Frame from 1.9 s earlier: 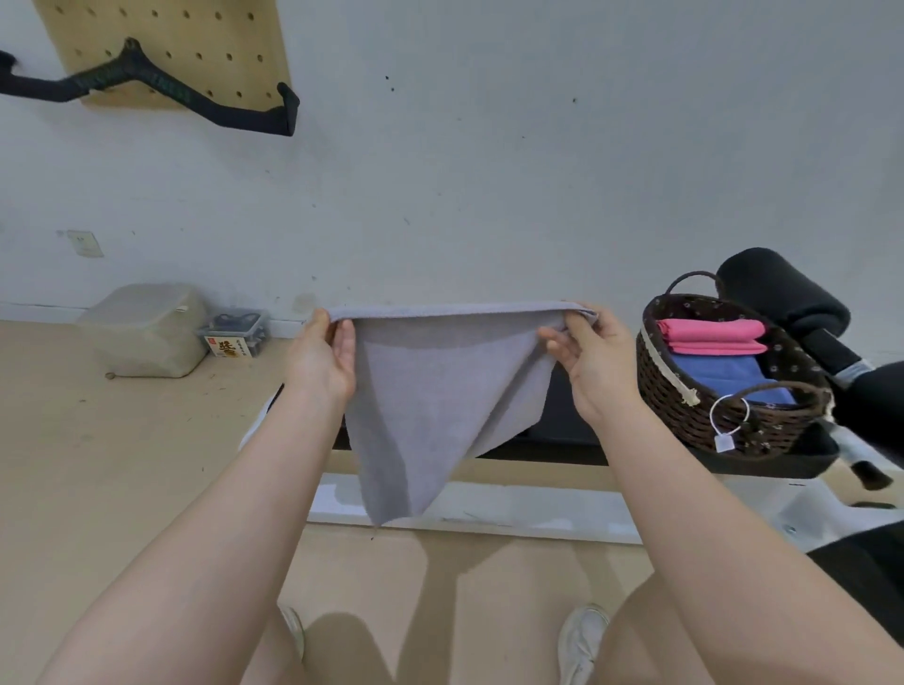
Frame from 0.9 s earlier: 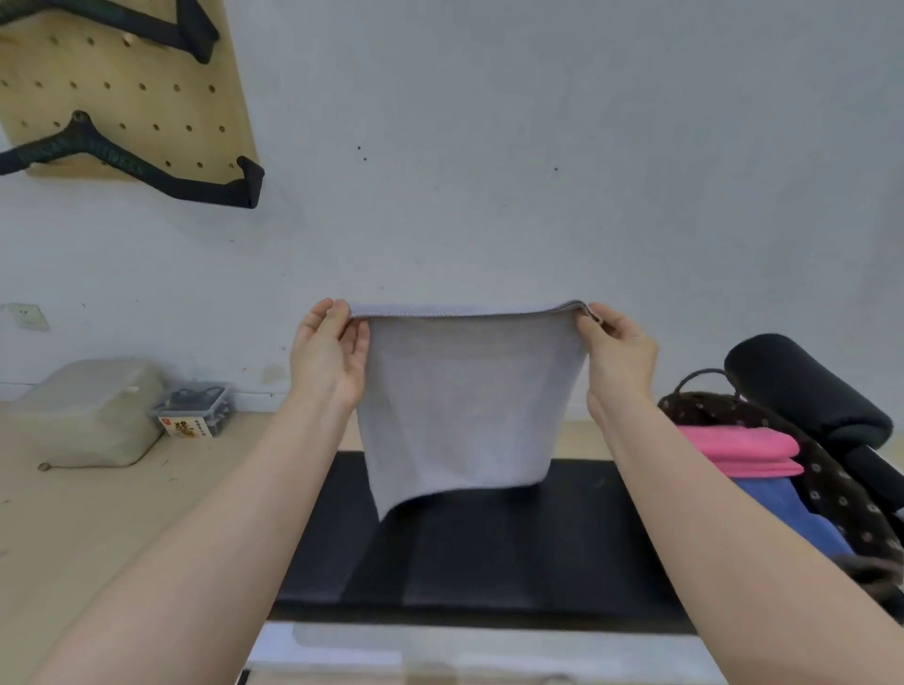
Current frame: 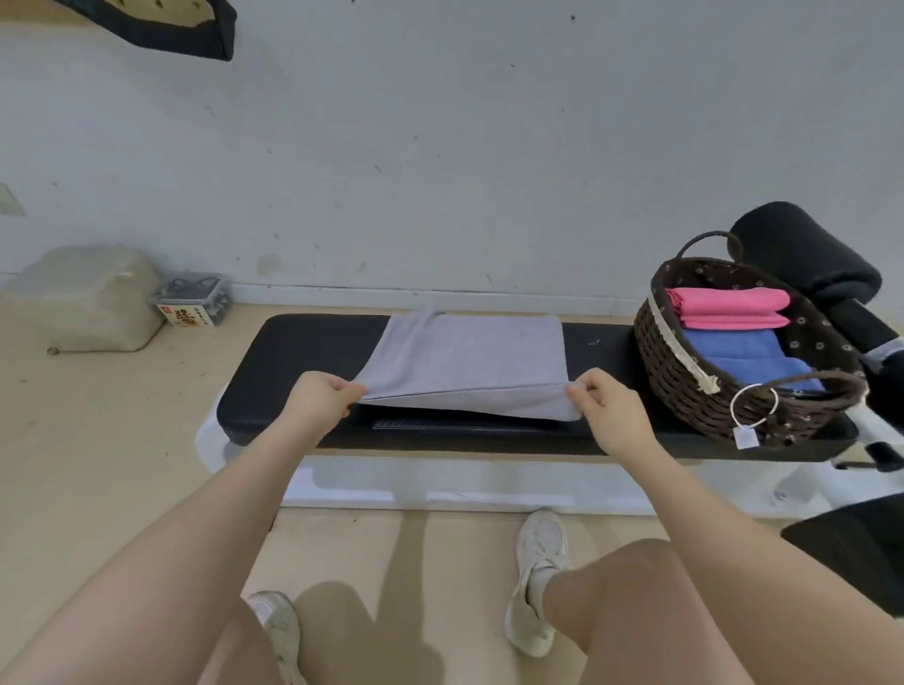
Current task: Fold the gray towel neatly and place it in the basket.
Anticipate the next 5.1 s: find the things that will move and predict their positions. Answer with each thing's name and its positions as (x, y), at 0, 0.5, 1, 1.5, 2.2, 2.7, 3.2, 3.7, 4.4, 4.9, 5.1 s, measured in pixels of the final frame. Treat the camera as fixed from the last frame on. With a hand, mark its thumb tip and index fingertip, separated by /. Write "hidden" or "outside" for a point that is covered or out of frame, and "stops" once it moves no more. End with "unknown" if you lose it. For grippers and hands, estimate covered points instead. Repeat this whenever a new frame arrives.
gray towel: (470, 367) (477, 395) (465, 408) (470, 401) (476, 400) (470, 397) (455, 391) stops
left hand: (365, 384)/(360, 400) (378, 452)/(371, 442) (400, 344)/(403, 334) (427, 315)/(417, 325) (397, 324)/(403, 319) (391, 312)/(392, 316) (373, 306)/(358, 299) (376, 363)/(358, 369) (380, 358)/(375, 360) (355, 371)/(365, 367) (408, 353)/(411, 329)
right hand: (570, 386)/(575, 402) (585, 413)/(590, 433) (493, 357)/(485, 346) (473, 342)/(479, 320) (541, 332)/(543, 330) (552, 328)/(549, 335) (519, 317)/(505, 293) (441, 365)/(439, 343) (535, 359)/(552, 365) (555, 359)/(562, 360) (478, 351)/(484, 325)

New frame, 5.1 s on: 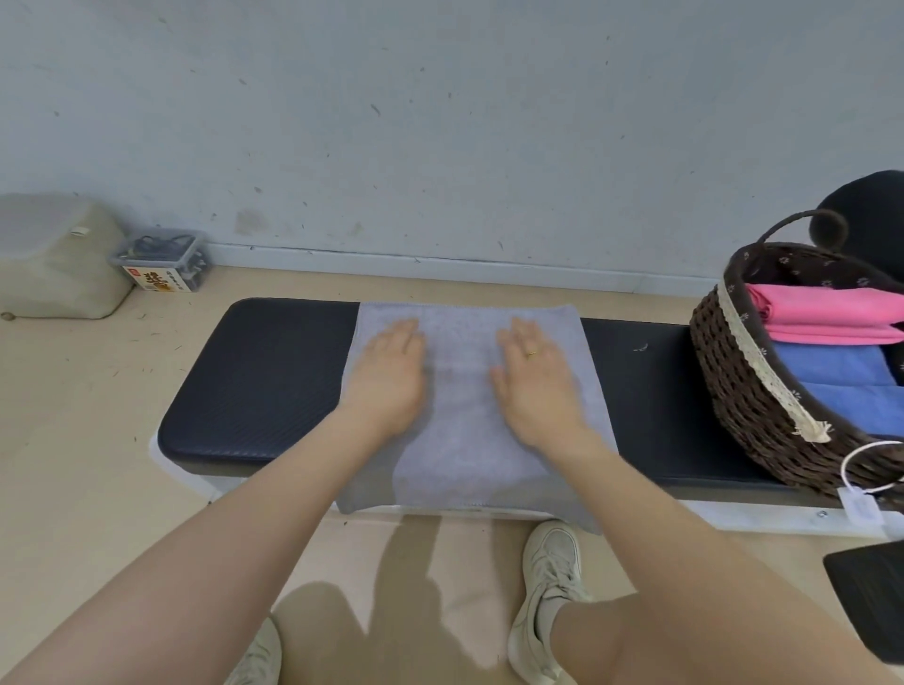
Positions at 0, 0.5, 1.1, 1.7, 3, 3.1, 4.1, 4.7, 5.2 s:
gray towel: (469, 407) (469, 407) (473, 411) (484, 444) (482, 402) stops
left hand: (408, 362)/(412, 328) (435, 445)/(379, 359) (363, 472)/(356, 484) (333, 469)/(318, 467) (385, 338)/(371, 365) (375, 329)/(366, 359) (454, 424)/(417, 339) (454, 429)/(440, 385) (525, 436)/(498, 353)
right hand: (498, 362)/(505, 326) (567, 423)/(599, 380) (585, 469)/(600, 481) (653, 471)/(664, 464) (584, 338)/(583, 358) (587, 336)/(587, 357) (495, 382)/(516, 338) (580, 415)/(580, 387) (572, 386)/(576, 396)

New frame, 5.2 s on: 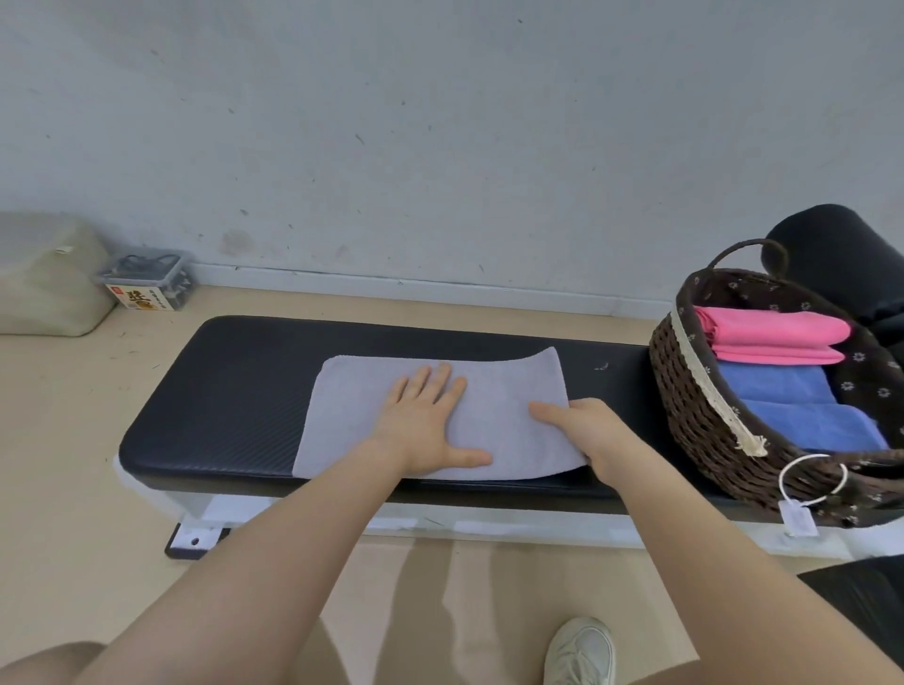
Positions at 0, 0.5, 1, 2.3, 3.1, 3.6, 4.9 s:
gray towel: (441, 418) (438, 408) (405, 405) (410, 412) (404, 405) (384, 421) (486, 462)
left hand: (486, 452)/(462, 371) (459, 388)/(447, 340) (359, 383)/(363, 362) (398, 431)/(391, 375) (424, 430)/(403, 359) (336, 376)/(339, 327) (438, 468)/(430, 427)
right hand: (531, 403)/(536, 413) (461, 342)/(461, 313) (381, 377)/(381, 355) (436, 420)/(460, 413) (401, 418)/(406, 381) (389, 445)/(380, 418) (534, 484)/(535, 452)

